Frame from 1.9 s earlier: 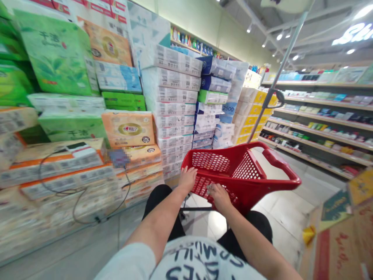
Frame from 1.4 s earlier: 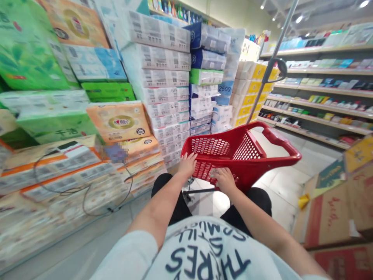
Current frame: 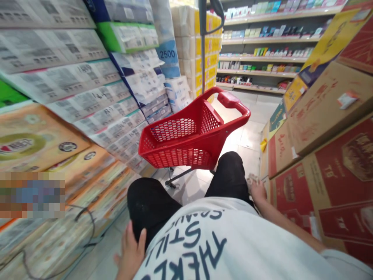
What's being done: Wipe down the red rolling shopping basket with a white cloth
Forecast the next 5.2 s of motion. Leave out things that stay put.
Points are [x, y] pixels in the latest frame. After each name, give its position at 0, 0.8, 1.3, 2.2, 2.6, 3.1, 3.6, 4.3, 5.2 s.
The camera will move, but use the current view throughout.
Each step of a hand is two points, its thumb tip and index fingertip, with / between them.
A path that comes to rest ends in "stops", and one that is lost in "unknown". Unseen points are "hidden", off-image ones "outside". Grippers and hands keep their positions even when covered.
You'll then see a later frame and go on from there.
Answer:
white cloth: [251, 180] [185, 146] [185, 139] [187, 156] [183, 157] [175, 154] [184, 164] [183, 162] [180, 161]
left hand: [141, 230]/[128, 219] [168, 146]/[172, 146] [167, 148]/[170, 149] [168, 149]/[171, 149] [170, 153]/[170, 143] [166, 160]/[165, 146] stops
right hand: [252, 178]/[250, 176] [188, 149]/[181, 145] [190, 145]/[182, 138] [187, 159]/[184, 158] [183, 160]/[180, 158] [178, 160]/[173, 155] [182, 165]/[180, 164] [184, 163]/[182, 160] [184, 162]/[179, 160]

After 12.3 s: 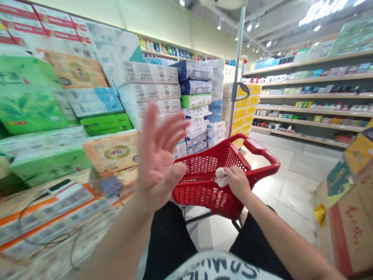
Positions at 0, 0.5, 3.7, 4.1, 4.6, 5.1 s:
white cloth: [221, 177] [216, 177] [214, 184] [211, 181] [211, 178] [213, 182]
red rolling shopping basket: [217, 179] [216, 174] [228, 179] [221, 174] stops
right hand: [228, 176]/[223, 170] [219, 181]/[213, 176] [221, 189]/[212, 185] [214, 185]/[208, 180] [215, 184]/[208, 179] [217, 190]/[209, 185]

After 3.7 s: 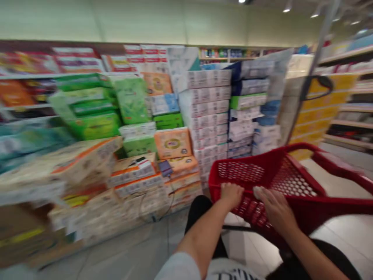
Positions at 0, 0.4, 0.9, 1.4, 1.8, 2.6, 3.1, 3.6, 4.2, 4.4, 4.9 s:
white cloth: [258, 192] [254, 188] [254, 185] [257, 190] [257, 180] [261, 182] [263, 184] [267, 178] [266, 188] [267, 183] [269, 186]
red rolling shopping basket: [277, 193] [267, 184] [270, 183] [271, 184] [271, 182] [276, 183] stops
left hand: [242, 191]/[240, 196] [243, 184]/[241, 189] [244, 182]/[242, 186] [244, 183]/[243, 187] [245, 180]/[245, 183] [243, 187]/[248, 176] [247, 188]/[252, 177] stops
right hand: [267, 202]/[255, 193] [258, 193]/[250, 186] [258, 193]/[250, 185] [260, 200]/[251, 192] [262, 192]/[253, 182] [267, 191]/[256, 181] [267, 191]/[258, 182] [272, 190]/[261, 180] [270, 193]/[262, 186] [270, 192]/[262, 186] [272, 190]/[265, 188]

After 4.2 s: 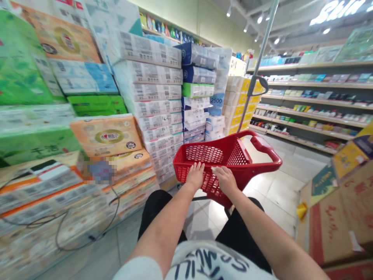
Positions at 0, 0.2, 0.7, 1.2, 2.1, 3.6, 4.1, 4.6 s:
white cloth: [214, 170] [215, 166] [216, 169] [217, 159] [218, 161] [220, 158] [221, 163] [221, 172]
right hand: [217, 174]/[211, 170] [217, 173]/[211, 169] [218, 171]/[213, 171] [219, 166]/[213, 164] [221, 170]/[214, 164] [224, 167]/[217, 162] [222, 173]/[216, 168] [222, 175]/[217, 173]

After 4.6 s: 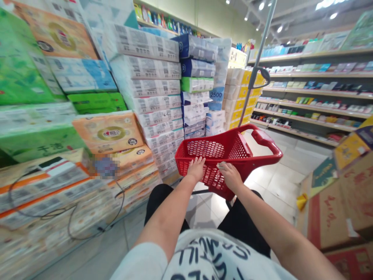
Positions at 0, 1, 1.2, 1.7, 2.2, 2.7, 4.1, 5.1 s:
white cloth: [221, 166] [218, 156] [221, 166] [219, 164] [216, 158] [217, 167] [216, 169] [219, 169]
right hand: [222, 169]/[217, 167] [220, 166]/[214, 162] [221, 169]/[216, 167] [221, 170]/[215, 167] [220, 169]/[212, 165] [218, 173]/[212, 171] [216, 175]/[210, 173] [216, 177]/[211, 175]

